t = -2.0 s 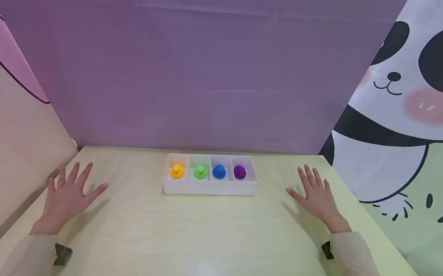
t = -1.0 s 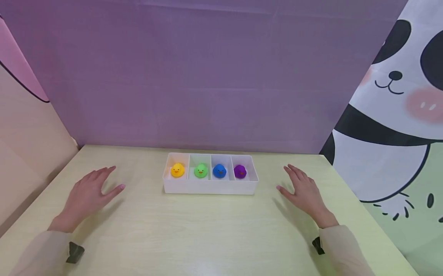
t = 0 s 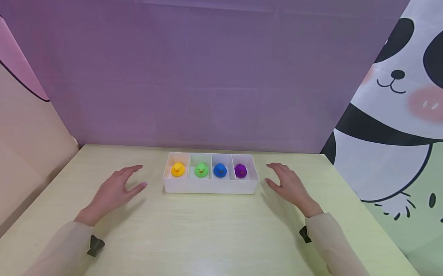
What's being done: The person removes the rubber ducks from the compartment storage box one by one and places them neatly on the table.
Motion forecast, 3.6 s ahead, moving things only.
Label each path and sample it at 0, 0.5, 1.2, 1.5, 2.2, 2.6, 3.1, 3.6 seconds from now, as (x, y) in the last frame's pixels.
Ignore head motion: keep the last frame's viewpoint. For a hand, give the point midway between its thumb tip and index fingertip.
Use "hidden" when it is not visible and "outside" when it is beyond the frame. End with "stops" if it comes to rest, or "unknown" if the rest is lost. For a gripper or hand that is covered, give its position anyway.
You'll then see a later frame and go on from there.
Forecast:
left hand: (156, 175) (165, 169) (175, 163) (179, 164) (182, 166) stops
right hand: (274, 171) (267, 165) (255, 163) (253, 163) (250, 166) stops

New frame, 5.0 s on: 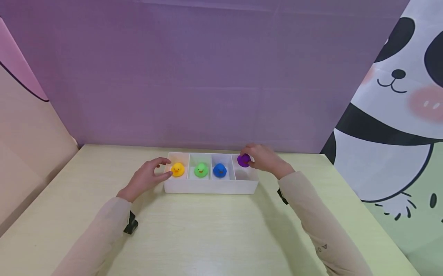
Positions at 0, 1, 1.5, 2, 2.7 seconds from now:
purple rubber duck: (244, 160) (260, 158) (264, 167) (265, 177) (265, 179)
right hand: (253, 160) (269, 158) (273, 167) (274, 176) (273, 177)

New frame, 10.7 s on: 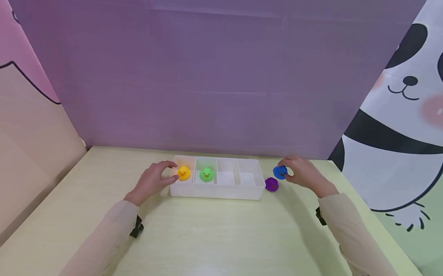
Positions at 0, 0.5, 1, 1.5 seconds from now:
blue rubber duck: (280, 172) (287, 181) (286, 186) (286, 186)
right hand: (288, 172) (294, 179) (293, 184) (294, 184)

